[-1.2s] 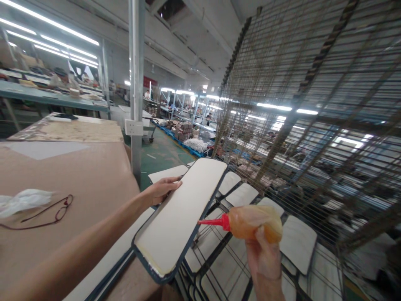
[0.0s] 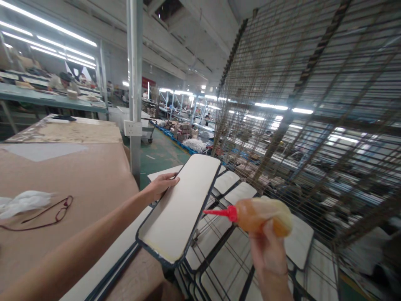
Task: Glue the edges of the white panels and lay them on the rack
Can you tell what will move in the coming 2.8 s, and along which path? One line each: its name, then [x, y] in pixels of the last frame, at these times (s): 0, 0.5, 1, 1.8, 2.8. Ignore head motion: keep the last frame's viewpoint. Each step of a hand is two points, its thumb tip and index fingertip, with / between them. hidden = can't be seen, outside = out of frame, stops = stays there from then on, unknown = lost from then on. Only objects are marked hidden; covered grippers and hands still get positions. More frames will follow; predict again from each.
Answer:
glue bottle with red nozzle: [260, 217] [263, 210] [262, 208] [258, 224] [252, 189]
white panel with dark edging: [180, 207] [180, 219] [190, 226] [198, 224] [199, 207]
left hand: [184, 180]/[185, 175] [186, 184]/[187, 177] [194, 195]/[193, 193] [202, 203]/[205, 193] [200, 189]/[208, 182]
right hand: [266, 218]/[267, 206] [268, 212]/[273, 204] [270, 212]/[276, 202] [263, 229]/[269, 217] [252, 192]/[263, 190]

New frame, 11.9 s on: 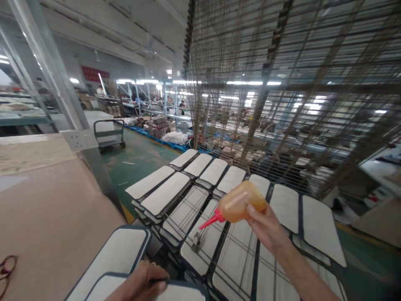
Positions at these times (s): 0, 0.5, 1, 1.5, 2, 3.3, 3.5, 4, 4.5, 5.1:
glue bottle with red nozzle: [241, 201] [255, 191] [296, 178] [289, 194] [289, 201] [290, 199] [287, 201] [282, 207] [284, 216] [291, 217]
white panel with dark edging: [147, 293] [143, 260] [170, 236] [177, 263] [170, 273] [148, 253] [148, 251] [146, 249] [142, 245] [149, 239]
left hand: [166, 285]/[163, 291] [166, 229]/[172, 227] [196, 209]/[197, 211] [214, 229]/[218, 234] [211, 241]/[214, 238] [186, 202]/[175, 206] [185, 200]/[175, 205] [183, 200]/[173, 203] [176, 198]/[167, 202] [171, 190]/[165, 195]
right hand: [249, 204]/[247, 190] [264, 193]/[262, 181] [315, 187]/[304, 166] [314, 202]/[285, 167] [316, 212]/[280, 169] [300, 208]/[302, 191] [298, 209]/[297, 184] [294, 214]/[283, 183] [300, 228]/[284, 188] [300, 224]/[304, 201]

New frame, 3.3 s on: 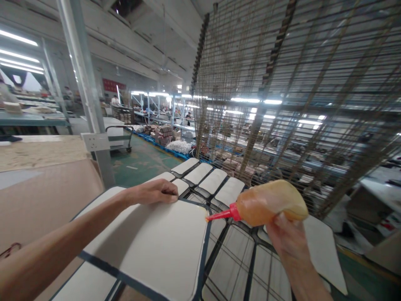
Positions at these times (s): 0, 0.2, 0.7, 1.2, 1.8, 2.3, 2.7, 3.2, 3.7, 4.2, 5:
glue bottle with red nozzle: [269, 203] [267, 205] [264, 211] [263, 218] [270, 219] [264, 206] [253, 201] [244, 203] [244, 209] [243, 216] [241, 229]
white panel with dark edging: [143, 241] [143, 240] [142, 238] [139, 235] [145, 233] [163, 232] [162, 232] [158, 234] [160, 236] [163, 231] [165, 222]
left hand: [181, 200]/[171, 204] [180, 199]/[171, 203] [178, 199]/[170, 202] [173, 197]/[165, 201] [169, 191]/[163, 196] [169, 192]/[164, 198] [167, 192]/[163, 196] [168, 191]/[165, 193] [171, 188]/[169, 190] [173, 184]/[171, 186] [169, 181]/[170, 182]
right hand: [276, 210]/[280, 197] [274, 211]/[277, 191] [271, 216]/[267, 190] [274, 226]/[267, 194] [276, 225]/[283, 207] [266, 210]/[276, 198] [255, 204]/[263, 193] [248, 207]/[251, 199] [248, 212]/[254, 193] [249, 220]/[251, 200] [249, 237]/[253, 206]

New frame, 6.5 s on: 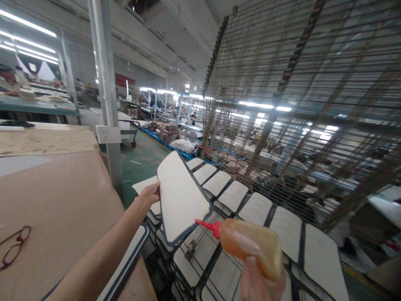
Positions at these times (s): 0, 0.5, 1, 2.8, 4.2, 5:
glue bottle with red nozzle: [249, 245] [242, 226] [219, 227] [265, 196] [274, 219] [277, 221]
white panel with dark edging: [180, 197] [189, 201] [198, 205] [161, 223] [154, 221] [162, 225]
right hand: [246, 252]/[266, 239] [253, 228]/[245, 220] [227, 227]/[219, 220] [272, 199]/[275, 190] [284, 225]/[278, 197] [280, 224]/[293, 214]

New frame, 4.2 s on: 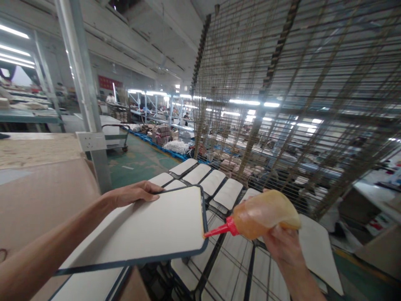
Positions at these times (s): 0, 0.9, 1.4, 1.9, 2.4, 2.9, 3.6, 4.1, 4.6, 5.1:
glue bottle with red nozzle: [264, 215] [267, 217] [261, 217] [257, 222] [254, 226] [251, 234] [247, 245] [246, 243] [238, 204] [230, 220]
white panel with dark edging: [143, 230] [153, 233] [161, 233] [163, 234] [168, 236] [172, 235] [177, 225] [175, 212] [178, 234] [179, 233]
left hand: [161, 199]/[172, 199] [165, 201]/[173, 200] [169, 203]/[175, 202] [171, 203]/[176, 202] [176, 198]/[178, 201] [180, 195]/[180, 198] [184, 191]/[181, 192] [178, 185]/[175, 187] [184, 198]/[185, 198] [184, 204]/[188, 198]
right hand: [273, 221]/[267, 193] [270, 220]/[282, 208] [262, 220]/[275, 208] unknown

